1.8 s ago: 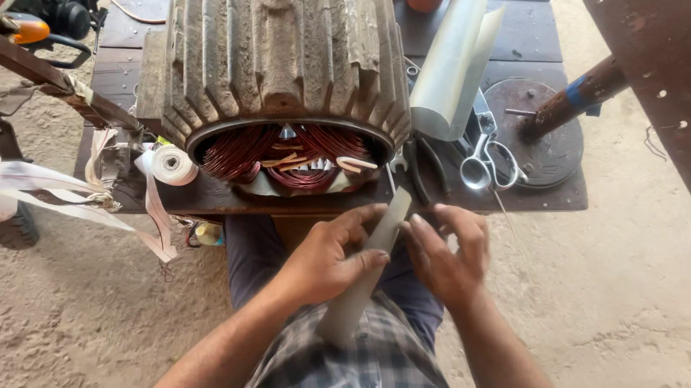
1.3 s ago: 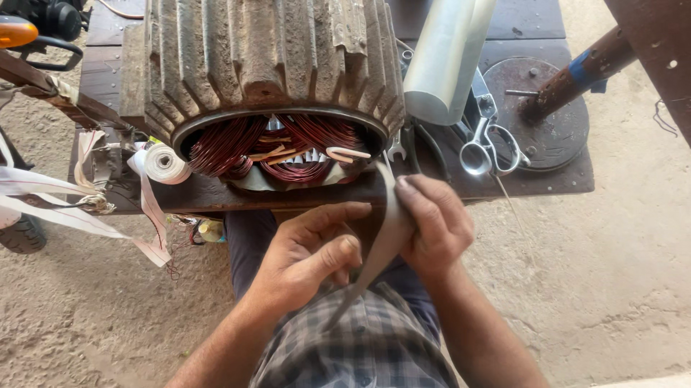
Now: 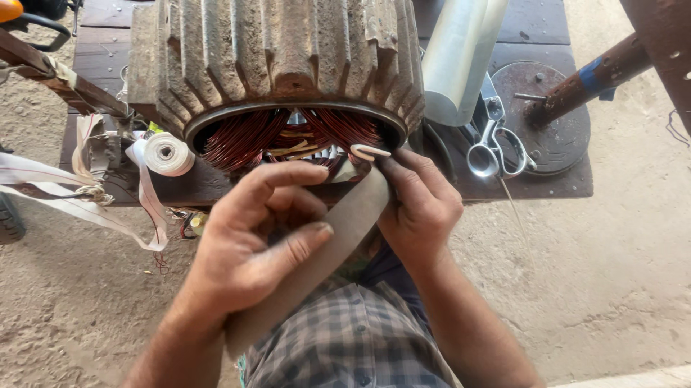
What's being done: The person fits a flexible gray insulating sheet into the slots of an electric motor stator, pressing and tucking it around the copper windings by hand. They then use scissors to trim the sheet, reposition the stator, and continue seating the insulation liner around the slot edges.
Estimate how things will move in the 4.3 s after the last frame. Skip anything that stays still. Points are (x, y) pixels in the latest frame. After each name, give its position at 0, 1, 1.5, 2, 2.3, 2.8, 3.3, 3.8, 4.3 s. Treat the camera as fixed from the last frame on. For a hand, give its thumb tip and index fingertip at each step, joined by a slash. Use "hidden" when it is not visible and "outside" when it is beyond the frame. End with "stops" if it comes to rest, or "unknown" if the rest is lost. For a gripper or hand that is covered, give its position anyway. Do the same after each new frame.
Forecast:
gray insulating paper strip: (318, 257) (193, 215) (172, 174) (181, 165) (161, 143) (215, 144) (298, 132) (202, 145) (282, 149)
left hand: (324, 240)/(318, 181) (324, 206)/(320, 188) (313, 168)/(314, 161) (318, 191)/(301, 210) (271, 166)/(281, 169) (262, 157)/(272, 157) (273, 147)/(280, 134) (256, 181)/(259, 157) (264, 204)/(263, 185)
right hand: (377, 173)/(384, 154) (370, 159)/(375, 168) (361, 162)/(372, 168) (365, 161)/(371, 163) (360, 157)/(368, 159) (361, 158)/(376, 160) (364, 149)/(381, 151) (292, 162)/(301, 119) (326, 123)/(315, 118)

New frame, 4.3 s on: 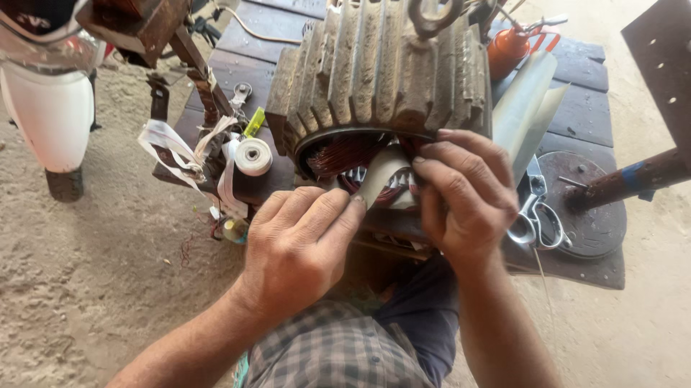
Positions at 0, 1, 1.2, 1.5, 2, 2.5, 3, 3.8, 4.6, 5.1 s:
gray insulating paper strip: (380, 172) (363, 182) (360, 179) (360, 176) (368, 170) (379, 164) (378, 159) (377, 161) (360, 170) (361, 177)
large metal scissors: (536, 197) (536, 197) (536, 197) (536, 197) (536, 197) (536, 197) (536, 197) (536, 197) (558, 236) (436, 327)
left hand: (351, 212)/(355, 197) (327, 217)/(333, 200) (329, 198)/(327, 183) (336, 192)/(330, 181) (335, 183)/(323, 176) (347, 176)/(347, 170) (305, 185)/(299, 176) (308, 210)/(294, 187) (319, 192)/(316, 169) (318, 196)/(321, 177)
right hand: (418, 161)/(417, 155) (402, 174)/(395, 167) (401, 178)/(391, 167) (393, 186)/(395, 166) (391, 186)/(406, 161) (394, 174)/(404, 164) (407, 182)/(418, 176) (489, 245)/(496, 242) (547, 254)/(564, 269) (429, 344)/(438, 327)

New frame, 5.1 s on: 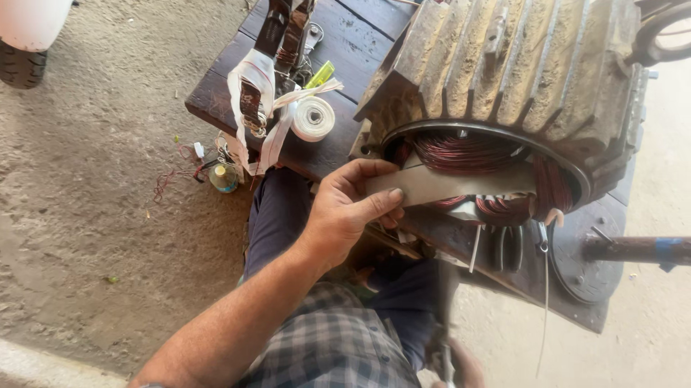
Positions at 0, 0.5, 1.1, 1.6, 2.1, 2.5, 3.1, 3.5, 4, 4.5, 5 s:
gray insulating paper strip: (448, 186) (451, 184) (473, 180) (473, 180) (473, 180) (473, 180) (468, 176) (456, 176) (467, 172) (474, 173) (468, 171)
large metal scissors: (445, 339) (434, 283) (435, 284) (536, 322) (540, 284) (571, 248) (562, 243) stops
small gray paper offcut: hidden hidden (369, 181) (412, 267) (591, 262) hidden hidden hidden hidden hidden hidden
left hand: (395, 193)/(395, 170) (395, 192)/(392, 168) (370, 188)/(368, 164) (403, 271)/(412, 250) (525, 306)/(560, 273) (419, 236)/(414, 229) (385, 179)/(372, 178) (372, 172)/(360, 170) (389, 173)/(389, 171) (398, 190)/(407, 200) (393, 185)/(393, 158)
right hand: (429, 351)/(431, 332) (431, 341)/(430, 316) (432, 346)/(445, 327) (499, 364)/(497, 353) (532, 289)/(540, 297) (544, 267)/(557, 265) (499, 241)/(513, 239) (498, 227)/(511, 229) (490, 227)/(504, 225) (482, 240)/(495, 241) (449, 237)/(475, 227)

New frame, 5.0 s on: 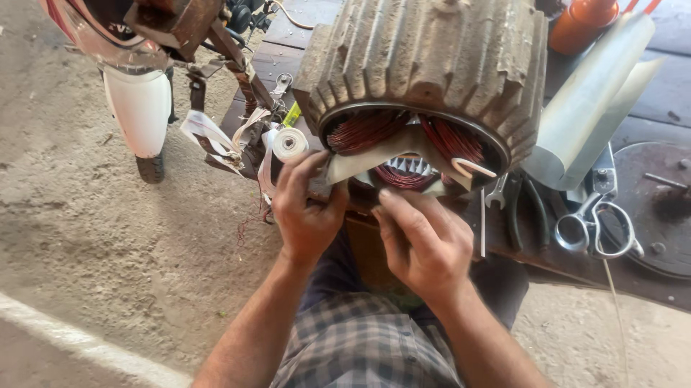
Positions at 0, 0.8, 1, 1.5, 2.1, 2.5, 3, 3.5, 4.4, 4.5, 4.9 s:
gray insulating paper strip: (402, 144) (406, 146) (404, 147) (408, 143) (396, 144) (392, 127) (399, 128) (401, 123) (408, 117) (423, 128) (434, 135)
left hand: (339, 177)/(324, 153) (348, 175)/(343, 152) (346, 172)/(345, 151) (347, 175)/(335, 151) (354, 157)/(335, 141) (356, 145)/(332, 123) (365, 156)/(340, 70) (376, 145)/(342, 73) (407, 140)/(426, 136) (433, 135)/(453, 148) (448, 145)/(451, 154)
right hand: (379, 209)/(388, 192) (363, 168)/(373, 167) (367, 178)/(373, 178) (350, 159)/(356, 156) (403, 158)/(430, 153) (397, 137)/(423, 133) (403, 142)/(458, 78) (409, 140)/(455, 78) (461, 163)/(484, 149) (463, 162)/(481, 153) (464, 169)/(468, 163)

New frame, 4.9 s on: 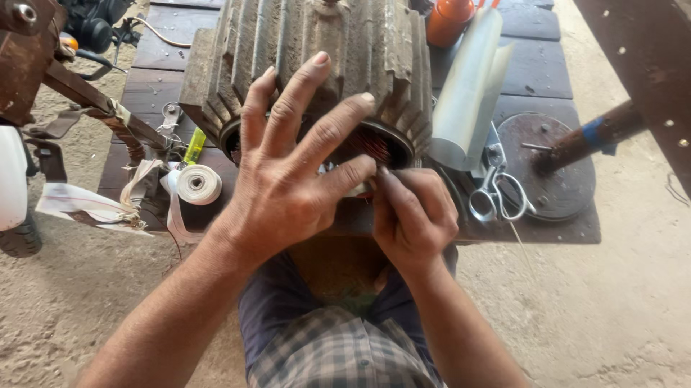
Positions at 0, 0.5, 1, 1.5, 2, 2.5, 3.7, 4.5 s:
gray insulating paper strip: (345, 151) (336, 147) (327, 144) (317, 140) stops
finned electric motor stator: (315, 78) (315, 78) (315, 74) (312, 101) (313, 97) (313, 101) (312, 81) (312, 81)
left hand: (362, 159)/(366, 166) (345, 161)/(353, 163) (363, 145)/(364, 148) (247, 208)/(242, 203) (296, 184)/(320, 195) (296, 189)/(321, 197) (354, 208)/(352, 212) (356, 190)/(353, 192)
right hand: (381, 177)/(383, 172) (382, 167)/(398, 144) (379, 165)/(426, 62) (421, 210)/(433, 203) (352, 177)/(432, 139) (360, 207)/(430, 143) (376, 180)/(429, 138) (381, 177)/(424, 139)

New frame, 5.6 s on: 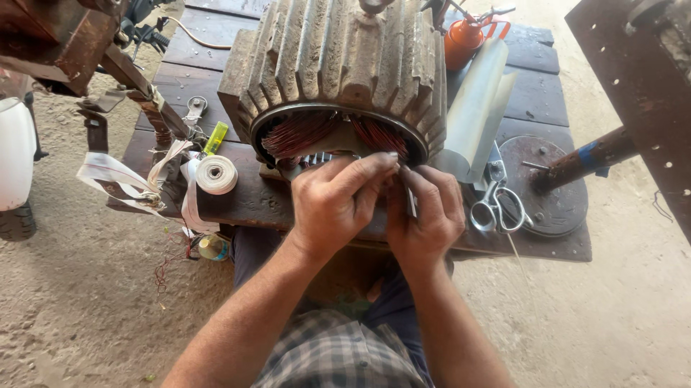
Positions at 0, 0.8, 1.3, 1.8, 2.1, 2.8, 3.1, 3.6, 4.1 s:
rolled translucent insulation sheet: (475, 113) (475, 113) (475, 113) (491, 111) (496, 115) (481, 91) (471, 109) stops
left hand: (385, 166)/(391, 151) (260, 214)/(256, 208) (319, 259)/(315, 251) (334, 269)/(331, 260) (322, 269)/(320, 262) (337, 274)/(335, 268) (303, 274)/(303, 267) (276, 231)/(275, 229) (257, 251)/(256, 248)
right hand: (395, 175)/(405, 166) (396, 269)/(400, 262) (412, 221)/(451, 201) (445, 173)/(496, 142) (486, 159)/(504, 137) (501, 139)/(506, 121) (500, 151)/(507, 109) (436, 222)/(448, 211) (443, 188)/(460, 178)

